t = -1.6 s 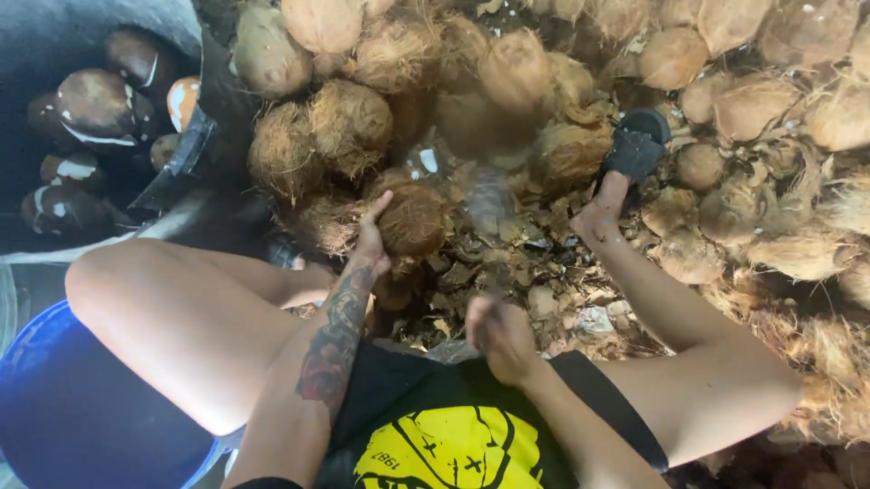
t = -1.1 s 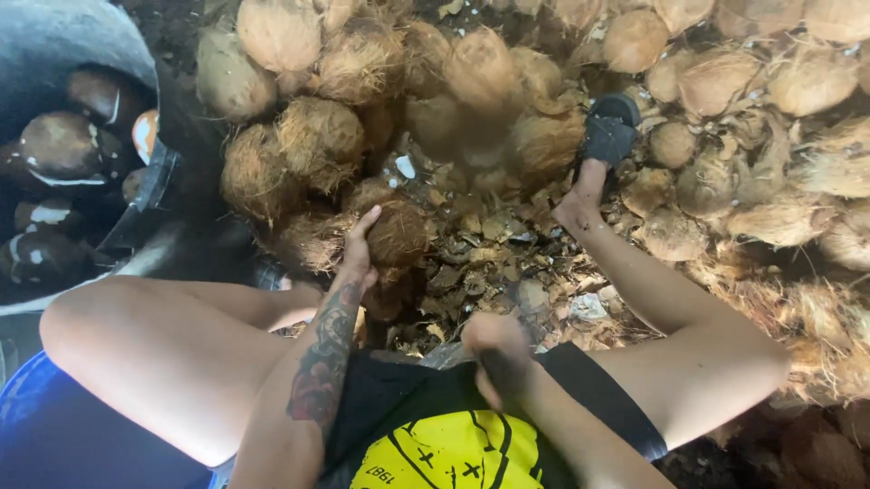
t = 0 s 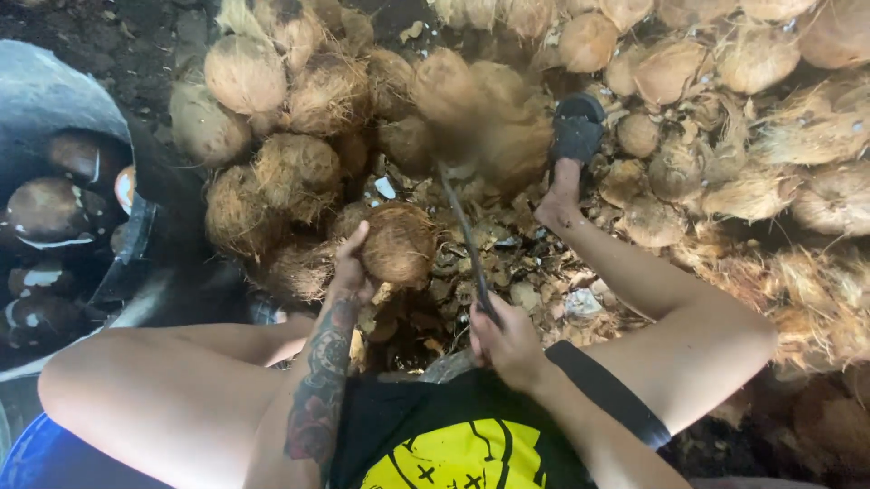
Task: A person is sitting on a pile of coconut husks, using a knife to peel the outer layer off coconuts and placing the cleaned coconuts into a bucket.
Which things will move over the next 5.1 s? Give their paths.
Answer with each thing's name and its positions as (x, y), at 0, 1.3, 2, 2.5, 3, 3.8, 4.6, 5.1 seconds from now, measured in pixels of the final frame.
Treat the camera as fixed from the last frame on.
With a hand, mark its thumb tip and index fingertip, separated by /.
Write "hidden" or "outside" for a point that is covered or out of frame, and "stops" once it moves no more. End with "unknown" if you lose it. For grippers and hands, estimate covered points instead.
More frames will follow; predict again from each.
coconut with white nicks: (397, 243) (400, 248) (404, 241) (408, 261) (403, 261) (384, 248) stops
curved knife with black handle: (468, 244) (475, 260) (505, 250) (462, 266) (459, 287) (466, 304) (447, 280) (473, 297)
left hand: (365, 218)/(389, 216) (376, 220)/(394, 218) (375, 220)/(397, 217) (390, 242)/(403, 236) (377, 232)/(403, 232) (344, 223)/(374, 218) (362, 224)/(385, 220) (357, 224)/(380, 222)
right hand: (467, 319)/(470, 345) (473, 325)/(472, 334) (483, 334)/(485, 341) (462, 333)/(466, 341) (461, 320)/(461, 325) (461, 336)/(454, 339) (455, 342)/(462, 351) (461, 328)/(464, 333)

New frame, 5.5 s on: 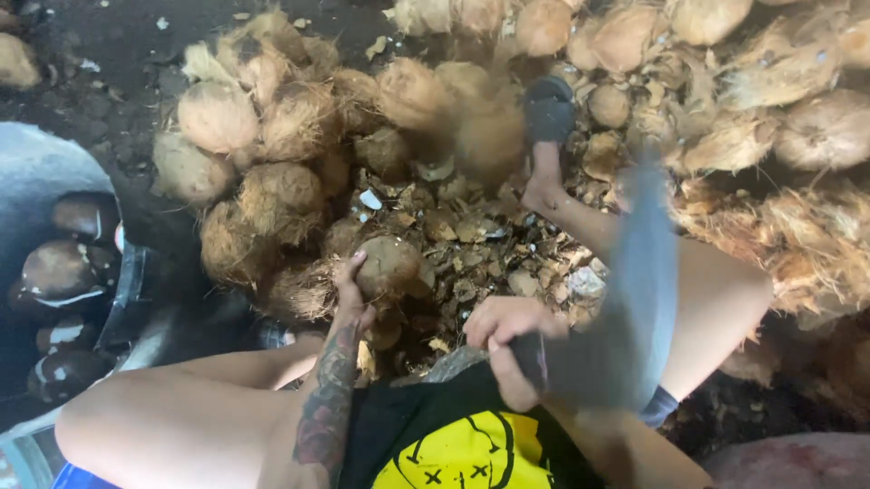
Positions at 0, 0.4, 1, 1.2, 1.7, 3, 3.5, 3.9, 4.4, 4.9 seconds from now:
coconut with white nicks: (387, 268) (371, 252) (367, 250) (369, 266) (366, 264) (371, 271) (378, 273) (361, 263) (368, 268) (366, 270)
curved knife with black handle: (625, 312) (458, 274) (446, 271) (474, 237) (456, 263) (413, 288) (581, 362) (445, 266) (642, 361) (457, 232)
left hand: (361, 254)/(374, 254) (338, 246)/(358, 238) (325, 242)/(357, 231) (336, 248)/(361, 245) (334, 255)/(364, 241) (352, 245)/(374, 247) (347, 250)/(379, 251) (311, 250)/(349, 237) (334, 252)/(358, 242) (329, 248)/(356, 239)
right hand: (480, 337)/(487, 339) (456, 322)/(458, 325) (453, 328)/(453, 333) (453, 326)/(458, 342) (456, 313)/(461, 324) (436, 332)/(442, 329) (453, 344)/(462, 352) (451, 337)/(455, 333) (470, 350)/(467, 351) (445, 320)/(447, 323)

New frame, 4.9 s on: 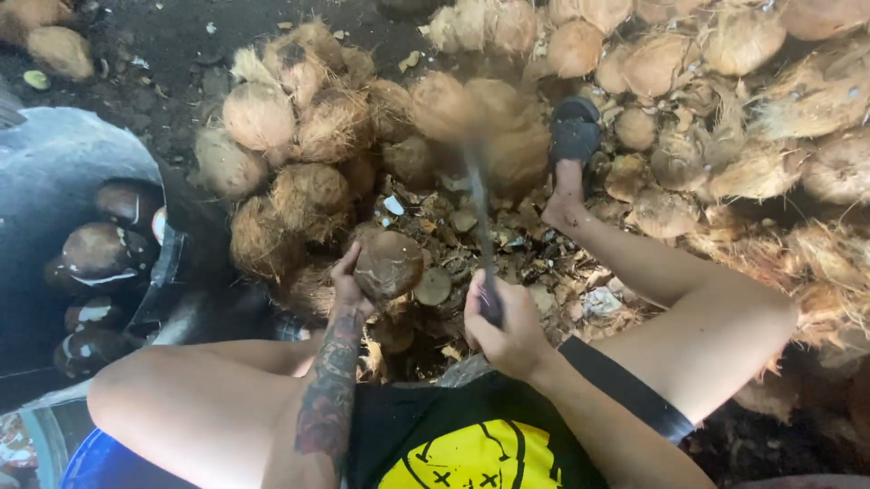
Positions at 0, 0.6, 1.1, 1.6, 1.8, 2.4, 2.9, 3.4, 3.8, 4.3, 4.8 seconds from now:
coconut with white nicks: (387, 265) (382, 255) (392, 269) (396, 268) (376, 252) (394, 273) (370, 254) (380, 258) (390, 261) (382, 243) (396, 250)
curved knife with black handle: (483, 231) (478, 224) (460, 290) (514, 321) (477, 301) (456, 309) (476, 243) (466, 303) (548, 315) (465, 236) (436, 274)
left hand: (352, 241)/(379, 234) (334, 238)/(374, 223) (372, 239)/(396, 232) (373, 243)/(389, 245) (344, 235)/(368, 231) (369, 247)/(385, 247) (328, 238)/(363, 230) (344, 241)/(367, 239) (377, 248)/(376, 240) (363, 239)/(363, 214) (384, 248)/(383, 221)
right hand: (466, 317)/(468, 320) (470, 303)/(469, 308) (465, 327)/(466, 325) (465, 327)/(467, 335) (461, 328)/(462, 330) (460, 339)/(460, 328) (451, 291)/(456, 283) (458, 334)/(461, 336) (458, 333)/(468, 339) (457, 323)/(459, 327) (451, 341)/(449, 340)

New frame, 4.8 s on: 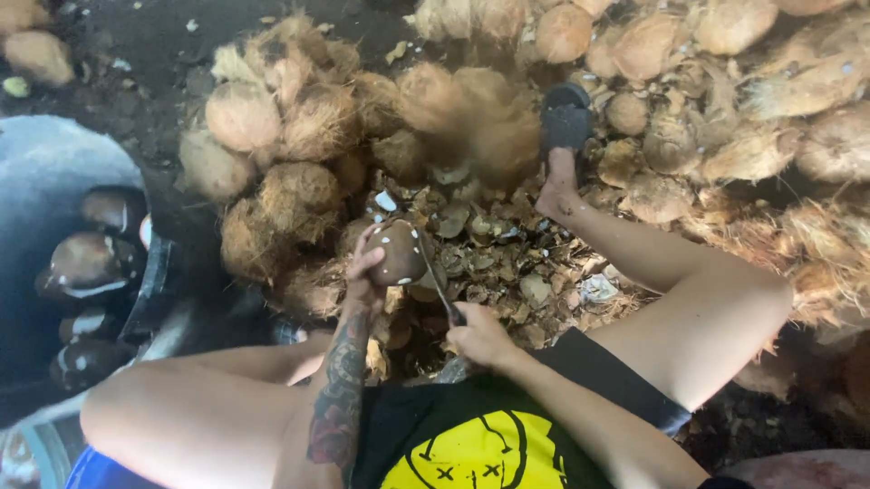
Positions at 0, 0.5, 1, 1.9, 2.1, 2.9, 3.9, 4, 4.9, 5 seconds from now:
coconut with white nicks: (396, 253) (385, 254) (379, 246) (380, 266) (364, 250) (404, 288) (345, 249) (278, 231) (176, 212) (165, 210)
curved knife with black handle: (436, 276) (432, 256) (416, 266) (449, 300) (441, 250) (473, 246) hidden hidden hidden hidden
left hand: (384, 251)/(381, 224) (354, 245)/(382, 235) (354, 241)/(358, 229) (347, 251)/(372, 249) (320, 247)/(354, 230) (386, 262)/(394, 265) (78, 303)/(73, 282) (64, 331)/(52, 322) (78, 350)/(71, 345) (81, 351)/(74, 346)
right hand: (454, 342)/(452, 341) (421, 312)/(423, 302) (442, 323)/(443, 312) (452, 339)/(458, 337) (453, 315)/(455, 311) (454, 287)/(464, 267) (328, 219)/(328, 237) (250, 217)/(246, 219) (88, 235)/(103, 238) (103, 231)/(110, 213)

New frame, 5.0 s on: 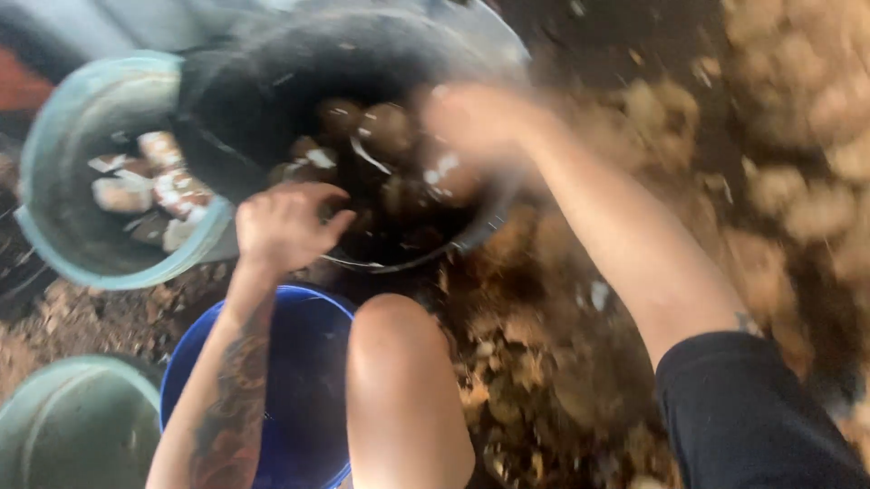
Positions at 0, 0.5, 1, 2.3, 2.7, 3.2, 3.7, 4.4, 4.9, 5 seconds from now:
coconut with white nicks: (491, 160) (458, 110) stops
small white piece of coconut flesh: (598, 293) (601, 292) hidden (346, 136) (289, 117) hidden hidden hidden hidden hidden
left hand: (350, 213)/(341, 196) (347, 204)/(334, 188) (334, 206)/(317, 196) (324, 217)/(317, 237) (317, 234)/(308, 257) (330, 215)/(328, 220) (362, 134)/(379, 129) (628, 257)/(623, 238) (604, 246)/(599, 217) (596, 244)/(591, 214)
right hand: (449, 138)/(465, 128) (617, 284)/(616, 276) (597, 283)/(601, 279) (395, 141)/(389, 168) (299, 109)/(308, 119) (447, 107)/(428, 112) (844, 271)/(820, 260) (702, 368)/(696, 359) (552, 320)/(573, 295) (557, 334)/(569, 309)

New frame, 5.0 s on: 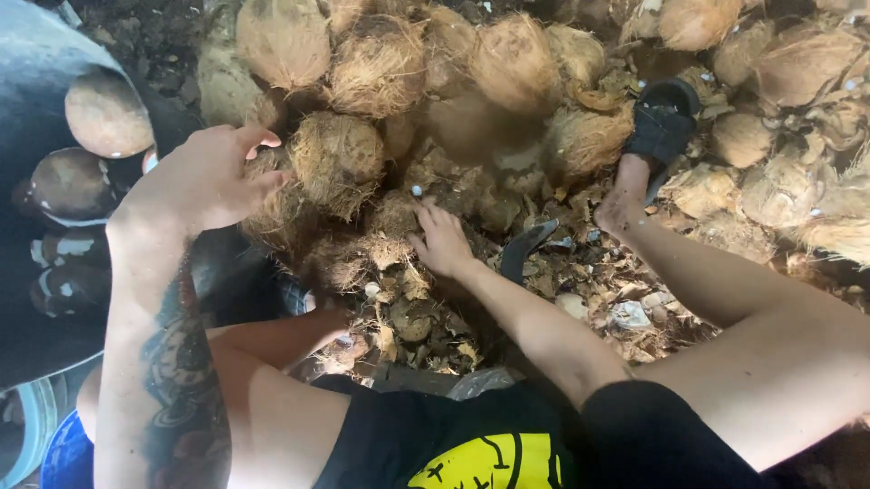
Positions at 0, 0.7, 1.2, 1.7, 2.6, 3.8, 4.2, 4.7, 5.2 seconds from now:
hairy brown coconut: (394, 216) (380, 214) (396, 208) (462, 219) (470, 222) (398, 223) (401, 230) (403, 239) (421, 237)
left hand: (280, 171)/(275, 138) (260, 188)/(263, 140) (282, 181)/(283, 141) (388, 236)/(384, 170) (471, 280)/(456, 165) (426, 267)/(392, 168) (426, 280)/(392, 172) (419, 292)/(409, 186) (413, 290)/(411, 169)
right hand: (412, 238)/(412, 208) (368, 242)/(395, 185) (383, 230)/(410, 180) (518, 204)/(481, 205) (453, 241)/(473, 184) (456, 216)/(460, 218) (456, 242)/(457, 201) (461, 242)/(450, 226) (473, 263)/(486, 233)

